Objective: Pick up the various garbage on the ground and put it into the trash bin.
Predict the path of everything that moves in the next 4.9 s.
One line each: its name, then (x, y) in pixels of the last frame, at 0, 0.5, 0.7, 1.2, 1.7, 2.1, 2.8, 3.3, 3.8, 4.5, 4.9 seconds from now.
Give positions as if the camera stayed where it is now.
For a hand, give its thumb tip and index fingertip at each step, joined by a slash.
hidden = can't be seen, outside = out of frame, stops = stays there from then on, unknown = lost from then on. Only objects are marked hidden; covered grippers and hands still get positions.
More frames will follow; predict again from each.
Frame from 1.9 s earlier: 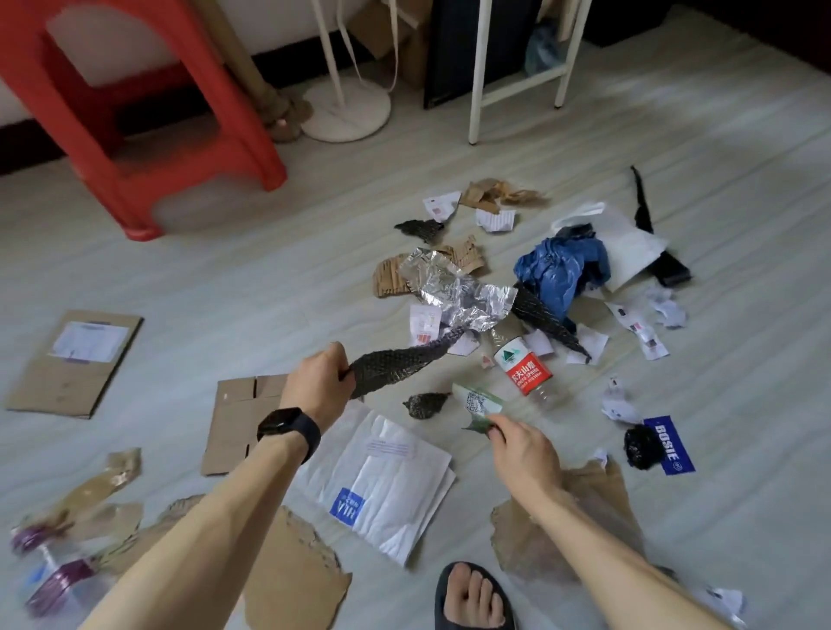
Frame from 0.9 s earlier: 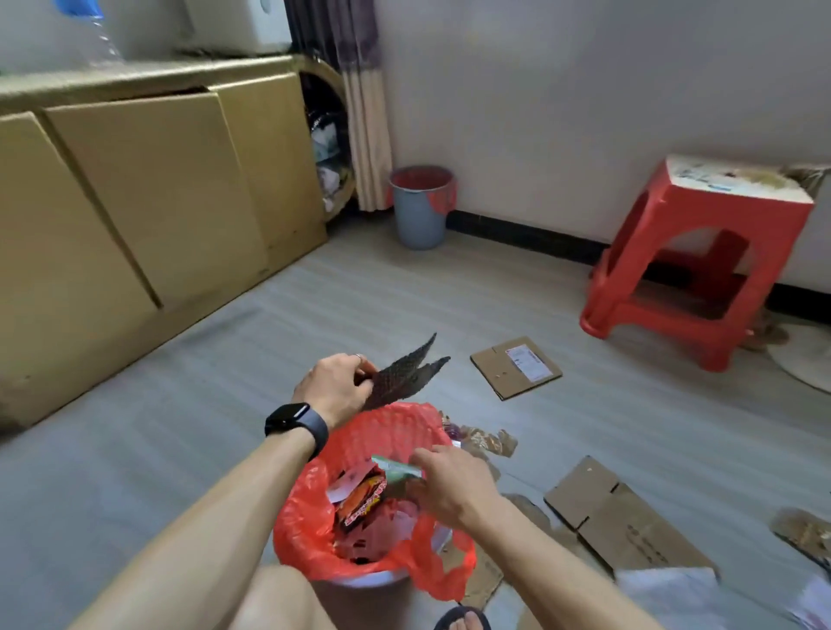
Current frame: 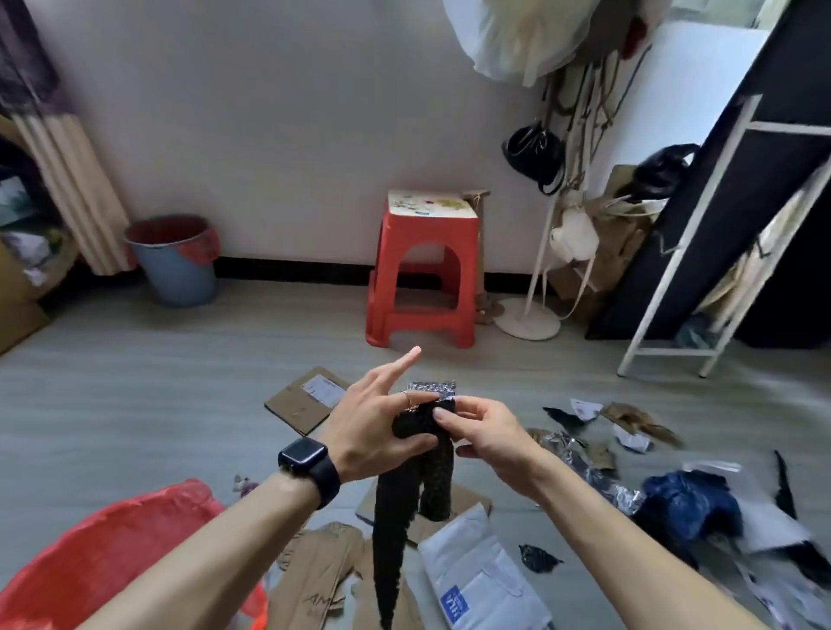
long black bubble wrap strip: (413, 455) (401, 451) (391, 442) (392, 435) (393, 421) (386, 429) (390, 426) (375, 417) (351, 402) (145, 536) (169, 595)
left hand: (434, 438)/(438, 392) (417, 415)/(401, 396) (413, 444)/(417, 405) (396, 417)/(392, 408) (387, 410)/(380, 411) (376, 414)/(366, 405) (391, 433)/(389, 402) (371, 418)/(376, 407) (365, 406)/(355, 388) (151, 554)/(158, 523) (207, 611)/(181, 581)
right hand: (435, 412)/(426, 412) (415, 428)/(420, 417) (420, 412)/(425, 409) (401, 434)/(398, 402) (380, 432)/(386, 433) (389, 427)/(385, 398) (395, 417)/(394, 412) (384, 415)/(388, 403) (359, 398)/(355, 399) (198, 566)/(211, 497) (209, 574)/(223, 499)

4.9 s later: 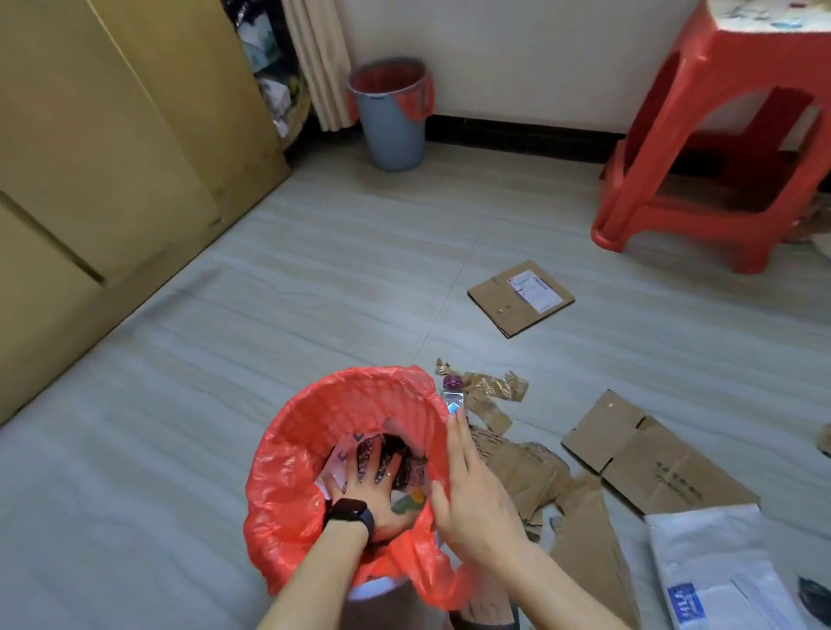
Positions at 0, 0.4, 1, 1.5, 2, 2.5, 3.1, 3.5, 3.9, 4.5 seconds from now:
long black bubble wrap strip: (386, 457) (390, 440) hidden hidden hidden hidden (375, 444) (375, 444) (375, 444) hidden
white padded mailer with blue logo: (721, 572) (721, 572) (721, 572) (721, 572) (711, 601) (702, 586) (684, 467) (498, 297) (416, 317) (763, 389)
small black bubble wrap scrap: (815, 599) (815, 599) (815, 599) (815, 599) (808, 601) (745, 613) (757, 551) (606, 399) hidden hidden
left hand: (421, 493)/(395, 448) (392, 462)/(397, 432) outside outside/(797, 616) (714, 604)/(689, 562) (678, 567)/(689, 535) (662, 446)/(696, 432) (454, 293)/(490, 264) (357, 323)/(382, 287) (721, 371)/(741, 305)
right hand: (436, 478)/(454, 407) (447, 473)/(466, 402) outside outside (830, 629)/(829, 601) (775, 622)/(784, 594) (784, 563)/(800, 570) (639, 404)/(639, 398) (427, 481)/(433, 451) outside

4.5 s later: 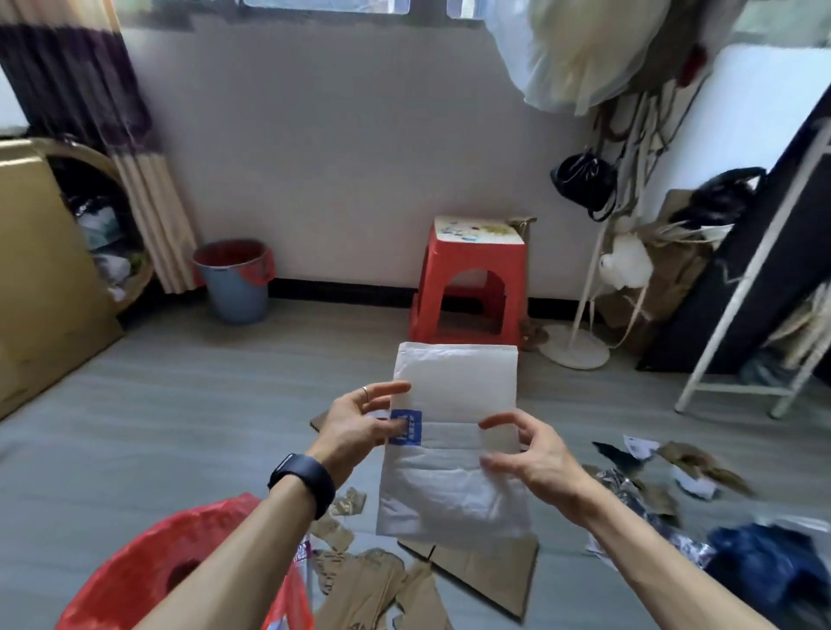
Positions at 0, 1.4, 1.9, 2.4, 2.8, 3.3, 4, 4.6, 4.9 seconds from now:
white padded mailer with blue logo: (452, 439) (481, 522) (452, 507) (464, 493) (448, 482) (466, 469) (445, 457) (439, 447) (407, 439)
left hand: (408, 430)/(410, 392) (421, 449)/(436, 447) (422, 446)/(434, 430) (432, 441)/(430, 405) (419, 443)/(422, 407) (421, 411)/(431, 448) (403, 456)/(406, 415) (416, 420)/(409, 435) (394, 440)/(381, 435)
right hand: (482, 465)/(480, 430) (509, 442)/(501, 436) (514, 435)/(491, 438) (512, 451)/(499, 432) (494, 447)/(488, 423) (504, 429)/(497, 412) (487, 454)/(482, 423) (492, 438)/(482, 436) (469, 463)/(450, 449)

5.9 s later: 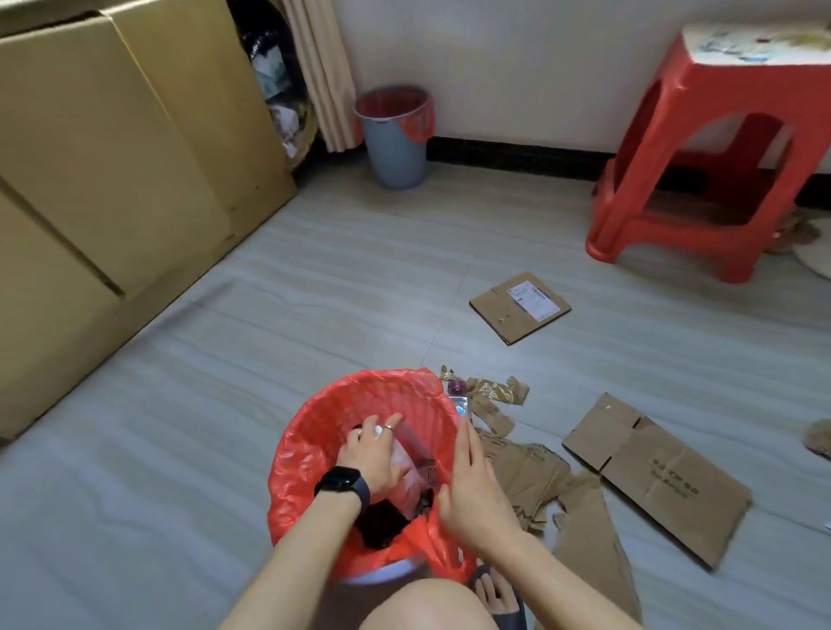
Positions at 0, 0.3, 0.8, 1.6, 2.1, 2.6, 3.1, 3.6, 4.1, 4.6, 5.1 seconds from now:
white padded mailer with blue logo: (403, 474) (393, 482) (396, 478) hidden hidden hidden hidden hidden hidden (373, 490) hidden
folded white paper scrap: hidden hidden hidden outside outside outside outside outside (826, 372) (398, 411) hidden
clear plastic bag: hidden hidden hidden outside outside outside outside outside outside (639, 388) (654, 338)
left hand: (404, 464)/(396, 417) (384, 494)/(364, 465) (391, 480)/(370, 441) outside outside outside outside outside (830, 379)/(800, 368) (397, 423)/(386, 417) (587, 286)/(502, 243)
right hand: (451, 485)/(467, 413) (450, 487)/(464, 413) (446, 481)/(461, 413) outside outside outside outside outside outside (721, 378)/(719, 386) (784, 348)/(770, 358)

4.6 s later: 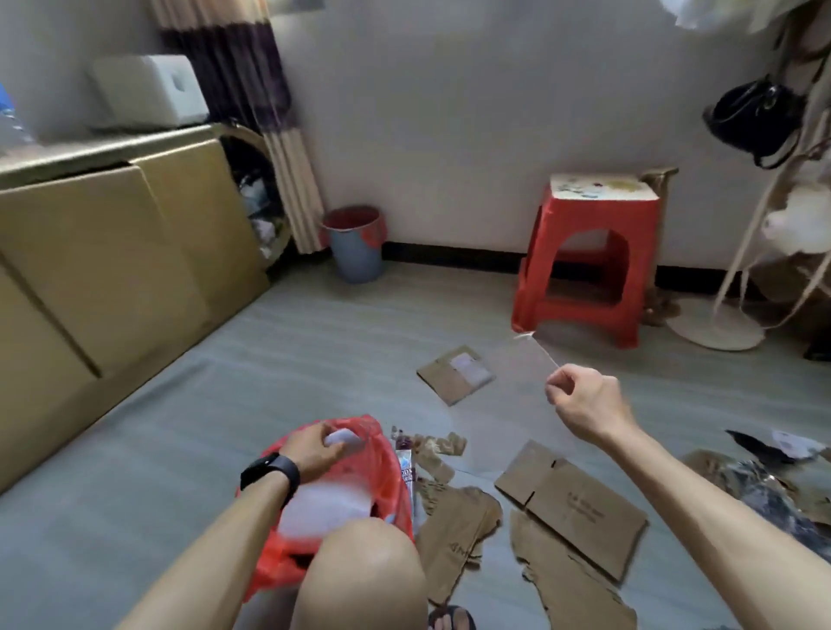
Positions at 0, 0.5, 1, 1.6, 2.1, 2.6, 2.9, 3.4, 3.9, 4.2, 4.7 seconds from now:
clear plastic bag: (506, 403) (510, 367) (561, 370) (543, 341) (546, 357) (555, 349) (561, 353) (550, 382) (558, 382) (525, 368) (341, 457)
left hand: (343, 448)/(335, 447) (466, 336)/(415, 311) (551, 348)/(547, 352) (541, 345)/(537, 340) (527, 348)/(531, 344) (517, 350)/(491, 338) (528, 384)/(532, 353) (511, 381)/(521, 355) (546, 386)/(528, 370) (507, 373)/(504, 348) (324, 459)/(324, 458)
right hand: (550, 389)/(549, 394) (569, 363)/(568, 371) (591, 360)/(593, 360) (539, 385)/(534, 353) (560, 388)/(564, 377) (574, 376)/(587, 381) (586, 379)/(611, 325) (580, 416)/(579, 371) (591, 364)/(603, 374) (566, 351)/(569, 355) (430, 435)/(436, 425)

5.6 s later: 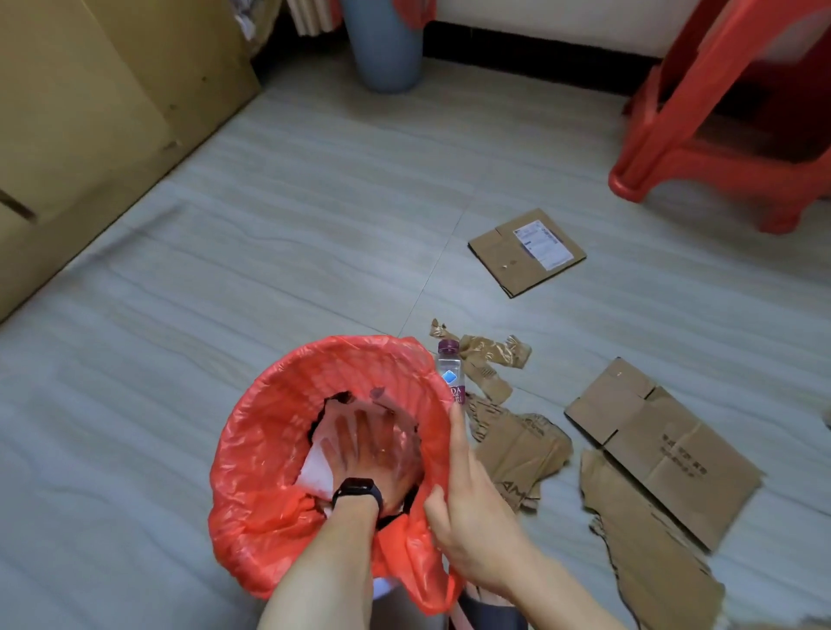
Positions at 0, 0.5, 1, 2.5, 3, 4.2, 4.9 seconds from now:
clear plastic bag: (377, 435) (370, 422) (415, 438) hidden hidden hidden hidden
left hand: (400, 444)/(374, 409) (421, 450)/(380, 404) (446, 465)/(429, 405) outside outside outside outside
right hand: (433, 482)/(460, 402) (443, 468)/(465, 386) (535, 462)/(548, 408) outside outside outside outside

